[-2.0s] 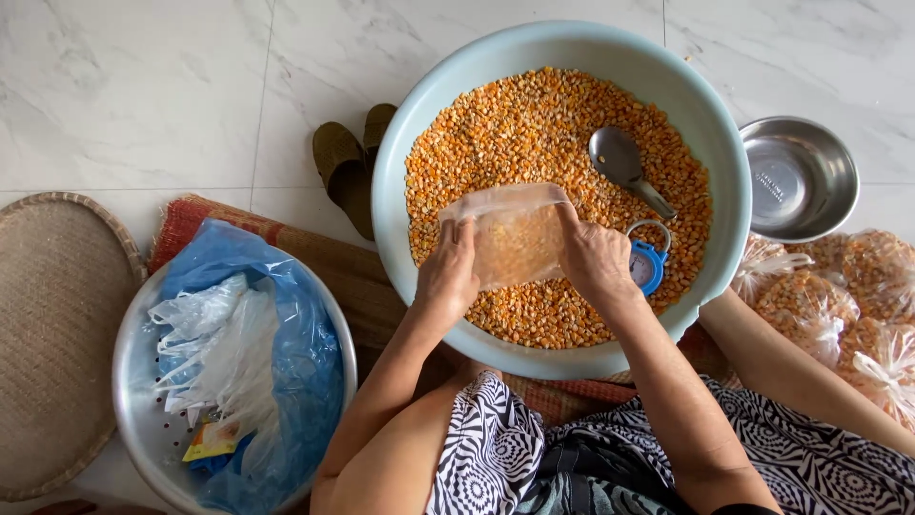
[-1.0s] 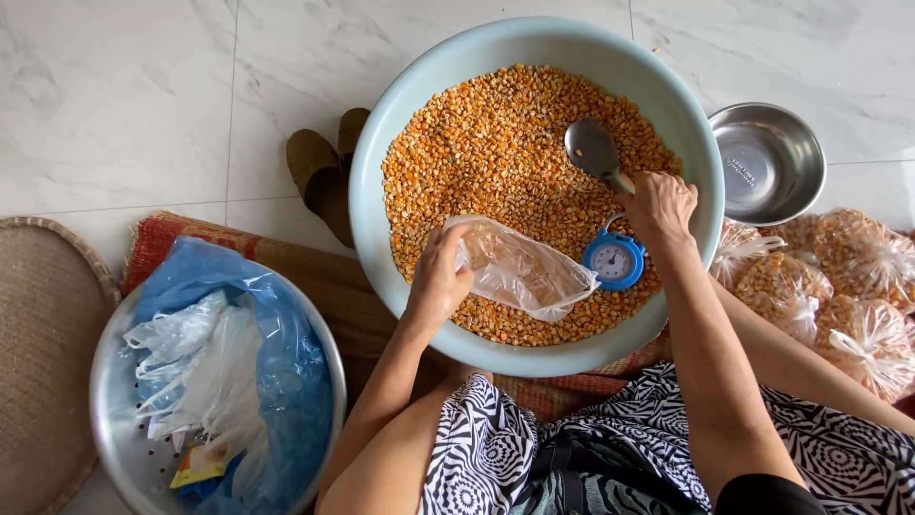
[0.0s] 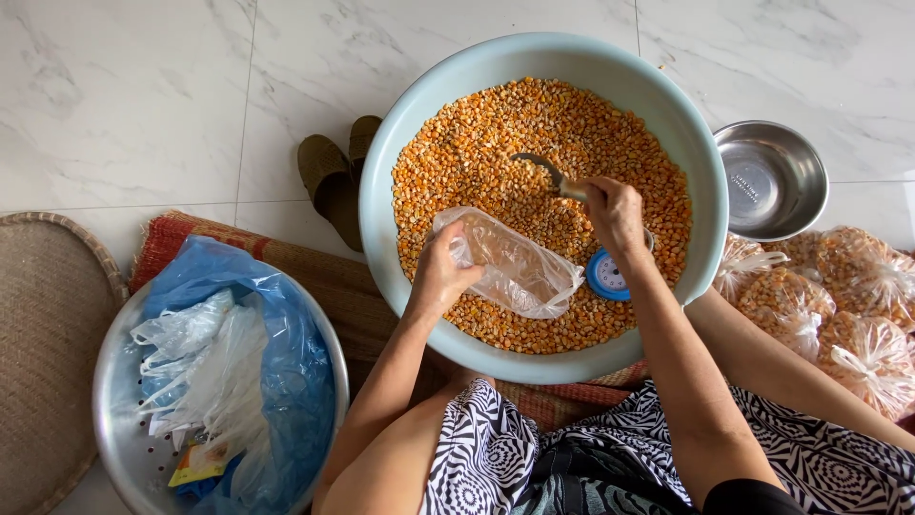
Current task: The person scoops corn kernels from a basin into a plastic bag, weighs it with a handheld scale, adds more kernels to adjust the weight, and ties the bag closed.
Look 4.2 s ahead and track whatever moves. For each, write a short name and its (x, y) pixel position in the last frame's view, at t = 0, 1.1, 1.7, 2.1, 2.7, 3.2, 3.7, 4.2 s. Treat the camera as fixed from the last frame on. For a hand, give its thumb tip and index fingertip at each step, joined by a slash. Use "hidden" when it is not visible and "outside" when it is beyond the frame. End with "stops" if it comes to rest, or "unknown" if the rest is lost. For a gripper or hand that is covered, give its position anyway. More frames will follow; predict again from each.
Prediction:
clear plastic bag: (512, 263) (508, 271) (486, 256) (500, 243) (509, 235) (505, 233) (504, 231) (504, 239)
metal scoop spoon: (550, 175) (509, 241) (494, 242) (526, 219) (617, 136) (566, 144) (521, 161) (505, 188)
left hand: (485, 270)/(459, 223) (483, 273)/(463, 226) (465, 268)/(445, 210) (474, 264)/(454, 209) (480, 263)/(456, 212) (480, 264)/(454, 214) (474, 259)/(459, 216) (464, 255)/(450, 203)
right hand: (591, 186)/(576, 184) (567, 223)/(550, 228) (530, 238)/(526, 232) (579, 221)/(568, 211) (668, 159)/(657, 151) (608, 167)/(592, 162) (572, 169)/(556, 166) (581, 175)/(556, 175)

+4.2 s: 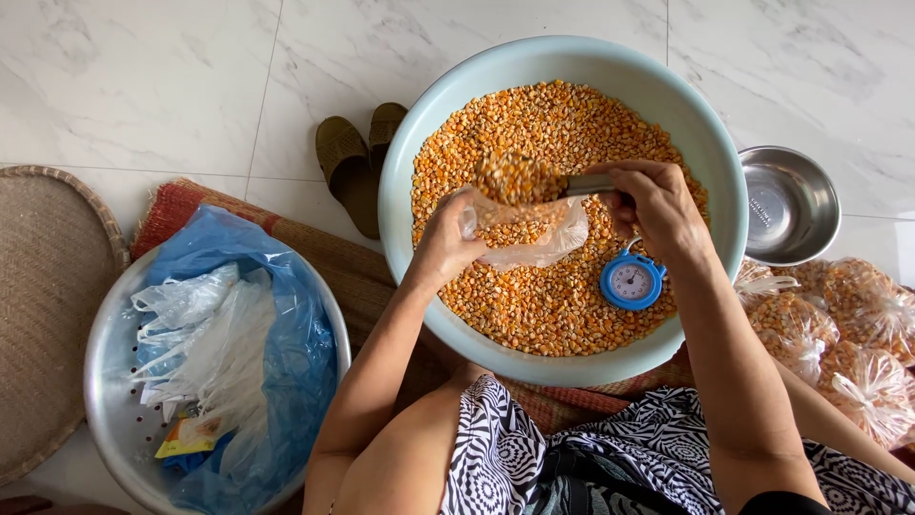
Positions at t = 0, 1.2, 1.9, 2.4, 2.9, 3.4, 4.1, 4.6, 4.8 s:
metal scoop spoon: (536, 180) (560, 207) (599, 118) (540, 158) (548, 152) (526, 218) (560, 219) (585, 182) (639, 143)
right hand: (615, 174)/(589, 172) (627, 227)/(614, 210) (624, 145)/(619, 130) (581, 164)/(565, 159) (617, 154)/(593, 154) (591, 202)/(568, 209) (606, 228)/(597, 215) (666, 214)/(652, 200) (691, 169)/(677, 156)

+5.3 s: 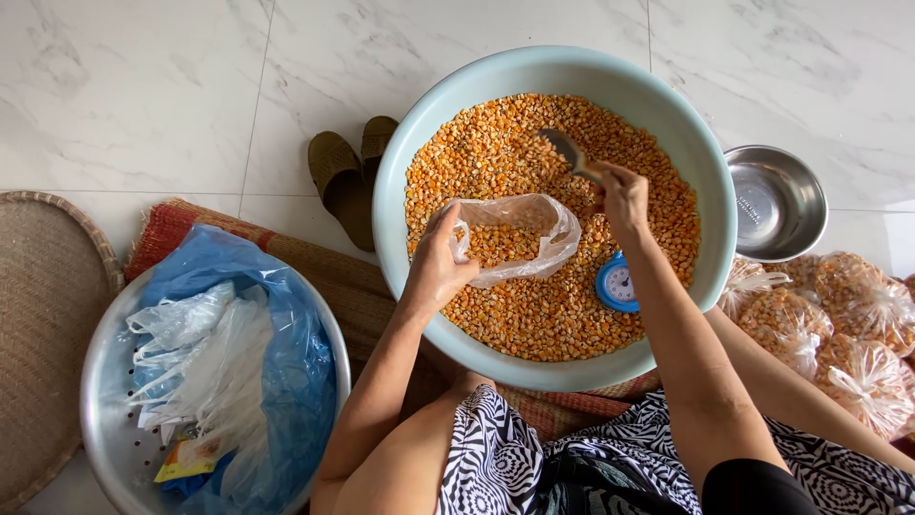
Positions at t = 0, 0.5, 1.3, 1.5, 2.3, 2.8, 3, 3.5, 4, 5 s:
metal scoop spoon: (569, 153) (534, 168) (533, 208) (512, 231) (551, 225) (638, 148) (632, 152) (541, 176) (517, 182) (499, 241)
right hand: (606, 173)/(594, 163) (585, 175)/(568, 170) (611, 190)/(588, 194) (572, 211)/(552, 216) (604, 233)/(588, 217) (675, 172)/(672, 159) (672, 173)/(666, 163) (583, 189)/(568, 185) (567, 180)/(550, 181) (542, 221)/(527, 226)

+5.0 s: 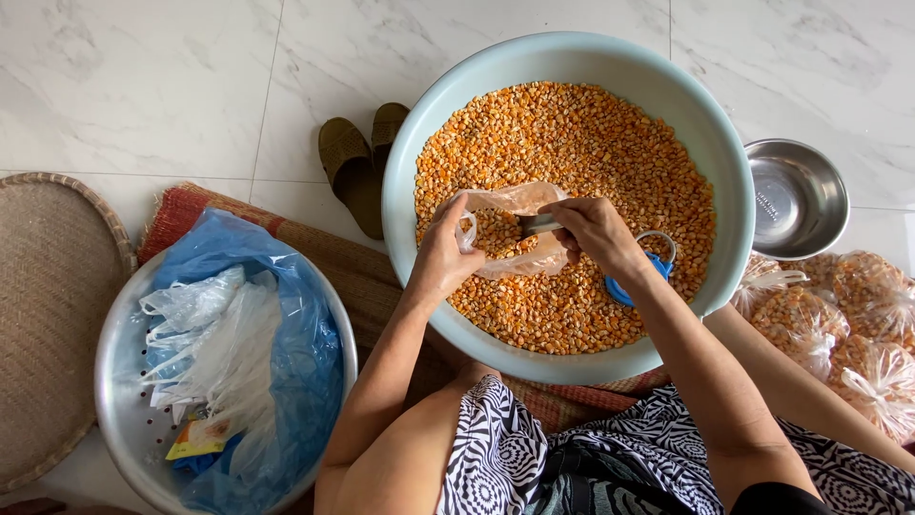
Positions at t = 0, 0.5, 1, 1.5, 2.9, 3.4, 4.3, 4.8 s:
metal scoop spoon: (512, 229) (568, 224) (632, 153) (619, 147) (527, 228) (544, 220) (643, 168) (555, 181)
right hand: (557, 210)/(541, 215) (618, 230)/(606, 217) (690, 176)/(675, 166) (657, 165)/(648, 156) (599, 204)/(574, 210) (596, 223)/(582, 215) (692, 181)/(680, 177) (624, 183)/(606, 185)

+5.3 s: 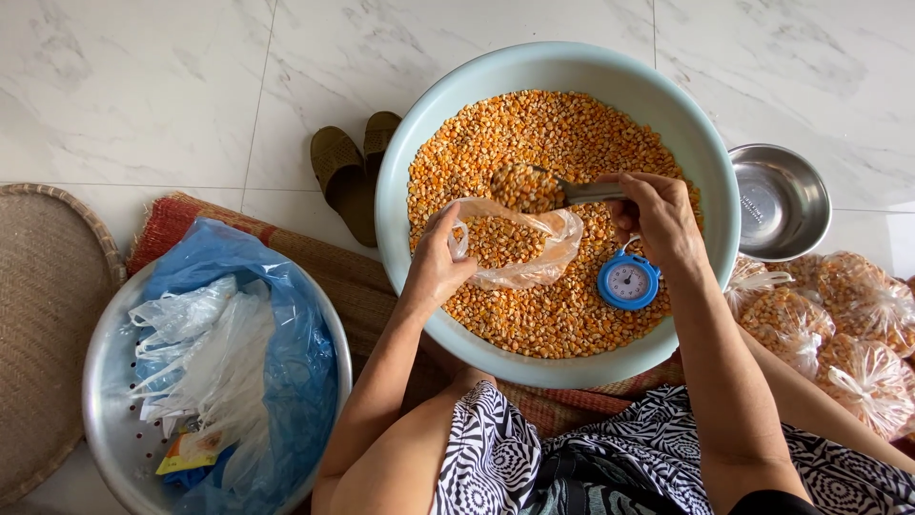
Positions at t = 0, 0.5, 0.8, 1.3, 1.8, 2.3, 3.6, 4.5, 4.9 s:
clear plastic bag: (518, 245) (510, 246) (510, 244) (515, 238) (521, 246) (530, 256) (494, 261) (484, 259) (487, 251)
metal scoop spoon: (540, 189) (517, 219) (594, 173) (616, 180) stops
blue handheld dial scale: (628, 282) (628, 282) (628, 282) (628, 282) (628, 282) (628, 282) (511, 232) (507, 196) (519, 167)
left hand: (474, 261)/(453, 202) (474, 260)/(452, 200) (465, 255)/(453, 203) (457, 238)/(453, 241) (505, 233)/(503, 224) (515, 232)/(518, 229) (495, 248)/(497, 230) (459, 249)/(444, 228) (439, 242)/(418, 216)
right hand: (628, 179)/(601, 181) (563, 221)/(549, 214) (651, 189)/(639, 181) (566, 206)/(545, 201) (570, 246)/(569, 237) (645, 239)/(662, 232) (536, 222)/(540, 211) (517, 163)/(520, 144) (533, 118)/(538, 94)

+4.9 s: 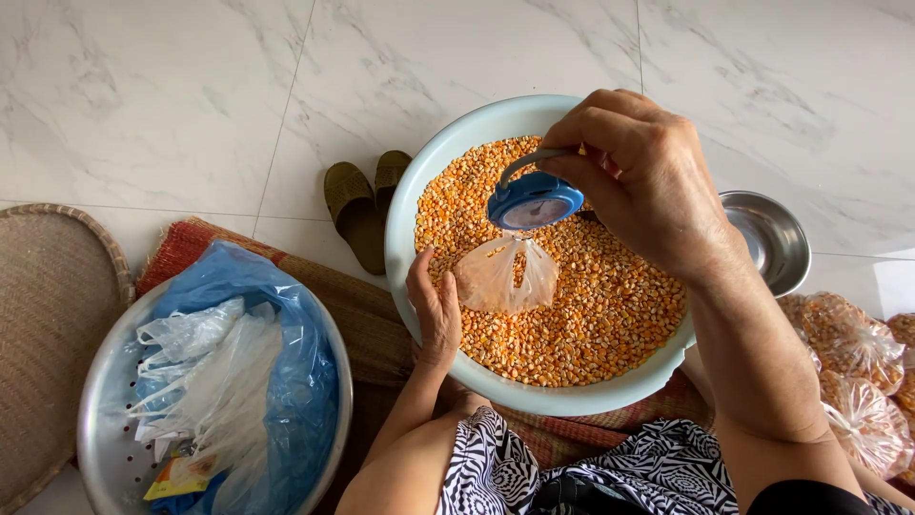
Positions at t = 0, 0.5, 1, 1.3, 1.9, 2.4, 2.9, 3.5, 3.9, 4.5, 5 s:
clear plastic bag: (505, 275) (529, 258) (527, 267) (533, 273) (567, 267) (566, 262) (565, 261) (562, 267) (555, 265) (559, 266) (564, 268)
metal scoop spoon: (586, 216) (586, 216) (586, 216) (586, 216) (598, 224) (603, 228) (630, 221) (601, 190) (594, 188) (604, 246) (598, 185)
blue handheld dial scale: (535, 202) (563, 175) (561, 180) (563, 191) (590, 201) (574, 186) (580, 201) (586, 203) (582, 200) (584, 199) (590, 202)
left hand: (450, 274)/(431, 250) (453, 277)/(434, 252) (455, 275)/(435, 251) (448, 262)/(430, 231) (595, 159)/(598, 125) (581, 151)/(566, 155) (592, 164)/(573, 169) (601, 165)/(581, 170) stops
right hand: (548, 161)/(552, 143) (574, 119)/(581, 105) (572, 128)/(584, 120) (570, 143)/(577, 128) (591, 155)/(594, 136) (646, 248)/(647, 248) (668, 222)/(669, 227) (648, 180)/(643, 184) (604, 182)/(602, 179) (655, 234)/(650, 231) (612, 176)/(606, 169)

